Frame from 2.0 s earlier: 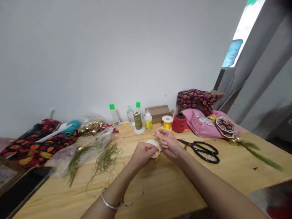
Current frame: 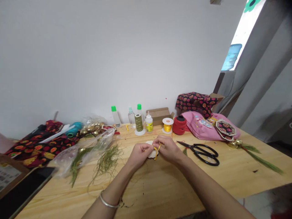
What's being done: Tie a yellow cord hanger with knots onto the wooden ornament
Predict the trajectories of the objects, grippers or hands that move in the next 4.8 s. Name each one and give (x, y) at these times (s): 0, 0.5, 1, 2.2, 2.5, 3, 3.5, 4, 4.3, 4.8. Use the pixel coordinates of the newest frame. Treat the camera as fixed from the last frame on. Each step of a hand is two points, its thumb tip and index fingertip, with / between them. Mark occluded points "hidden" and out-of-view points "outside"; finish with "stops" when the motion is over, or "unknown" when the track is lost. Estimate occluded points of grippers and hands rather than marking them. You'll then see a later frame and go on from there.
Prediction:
short yellow cord: (156, 150) (152, 149) (151, 146) (150, 145) (150, 144) (153, 144) (155, 148) (151, 147) stops
left hand: (155, 148)/(159, 150) (150, 147)/(153, 150) (152, 146)/(155, 154) (151, 146)/(150, 142) (150, 145)/(148, 134) (153, 147)/(154, 144) (156, 148)/(156, 144) (155, 147)/(154, 149) stops
right hand: (155, 144)/(154, 148) (154, 146)/(155, 150) (150, 150)/(147, 143) (153, 146)/(152, 147) (153, 145)/(151, 149) (154, 140)/(155, 144) (161, 137)/(160, 138) (160, 137)/(161, 139) (160, 140)/(158, 141) (153, 148)/(149, 150)

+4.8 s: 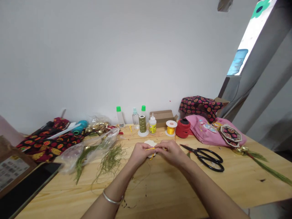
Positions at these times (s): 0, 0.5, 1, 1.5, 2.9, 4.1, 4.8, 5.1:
short yellow cord: (153, 150) (156, 149) (155, 149) (155, 149) (158, 150) (154, 144) (157, 143) (158, 146)
left hand: (158, 150)/(156, 152) (155, 148)/(155, 156) (153, 147)/(155, 154) (154, 145)/(157, 147) (157, 148)/(158, 148) (150, 141)/(151, 146) (154, 142)/(156, 146) (154, 142)/(155, 149)
right hand: (157, 149)/(153, 151) (158, 146)/(156, 149) (159, 145)/(156, 149) (158, 145)/(157, 148) (158, 144)/(157, 147) (154, 148)/(153, 151) (156, 145)/(158, 150) (161, 139)/(158, 147)

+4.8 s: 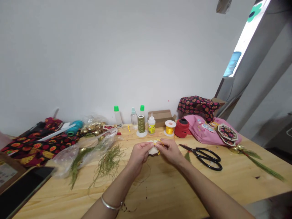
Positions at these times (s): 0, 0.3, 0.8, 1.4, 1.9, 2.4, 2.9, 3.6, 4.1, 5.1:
short yellow cord: (157, 143) (158, 147) (159, 149) (153, 146) (156, 146) (153, 146) (156, 147) (160, 146) (161, 147) (161, 144)
left hand: (154, 143)/(156, 147) (154, 142)/(155, 149) (155, 147)/(155, 147) (155, 146)/(154, 151) (154, 146)/(154, 147) (152, 145)/(151, 144) (154, 146)/(152, 146) (157, 148)/(156, 146) (156, 147)/(157, 147) (159, 145)/(158, 147)
right hand: (156, 145)/(157, 151) (161, 139)/(158, 147) (163, 140)/(159, 145) (155, 147)/(150, 145) (155, 146)/(153, 146) (155, 147)/(152, 146) (155, 144)/(155, 145) (164, 136)/(165, 138) (166, 137)/(166, 137) (167, 136)/(168, 136)

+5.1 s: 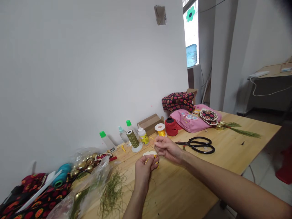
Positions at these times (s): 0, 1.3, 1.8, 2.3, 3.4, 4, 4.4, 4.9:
white scalloped wooden ornament: (151, 156) (149, 159) (148, 162) (149, 163) (147, 162) (148, 161) (147, 161) (145, 160)
short yellow cord: (156, 153) (151, 156) (150, 159) (149, 158) (147, 157) (150, 156) (148, 158) (148, 156)
left hand: (155, 155)/(155, 157) (150, 156)/(147, 156) (151, 160)/(150, 154) (151, 160)/(152, 157) (150, 158)/(148, 158) (151, 158)/(150, 158) (148, 157)/(149, 157) (142, 156)/(142, 154)
right hand: (156, 144)/(157, 143) (152, 155)/(151, 156) (151, 160)/(151, 160) (152, 154)/(150, 157) (149, 151)/(151, 154) (150, 151)/(151, 153) (146, 156)/(147, 157) (146, 154)/(146, 156)

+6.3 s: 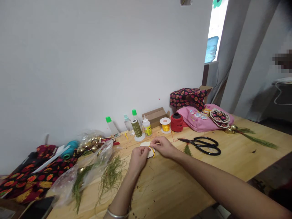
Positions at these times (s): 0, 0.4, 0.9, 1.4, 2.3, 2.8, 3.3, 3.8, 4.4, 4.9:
left hand: (149, 148)/(152, 152) (149, 148)/(151, 147) (152, 149)/(154, 146) (152, 148)/(153, 148) (150, 148)/(151, 152) (147, 145)/(147, 153) (148, 147)/(149, 149) (148, 148)/(147, 142) (148, 149)/(146, 139) (148, 147)/(143, 137)

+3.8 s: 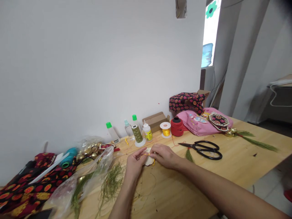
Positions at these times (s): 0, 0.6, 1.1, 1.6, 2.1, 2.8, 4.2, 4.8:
short yellow cord: (150, 155) (152, 154) (151, 153) (152, 153) (154, 154) (152, 153) (153, 152) (153, 149)
left hand: (149, 153)/(148, 147) (150, 154)/(147, 144) (149, 152)/(144, 142) (148, 152)/(143, 142) (151, 154)/(150, 153) (150, 153)/(152, 152) (152, 152)/(152, 150) (153, 151)/(153, 150)
right hand: (151, 155)/(152, 157) (150, 152)/(155, 157) (152, 151)/(151, 152) (152, 151)/(148, 152) (154, 147)/(154, 148) (152, 153)/(152, 157) (153, 145)/(149, 149) (156, 140)/(154, 141)

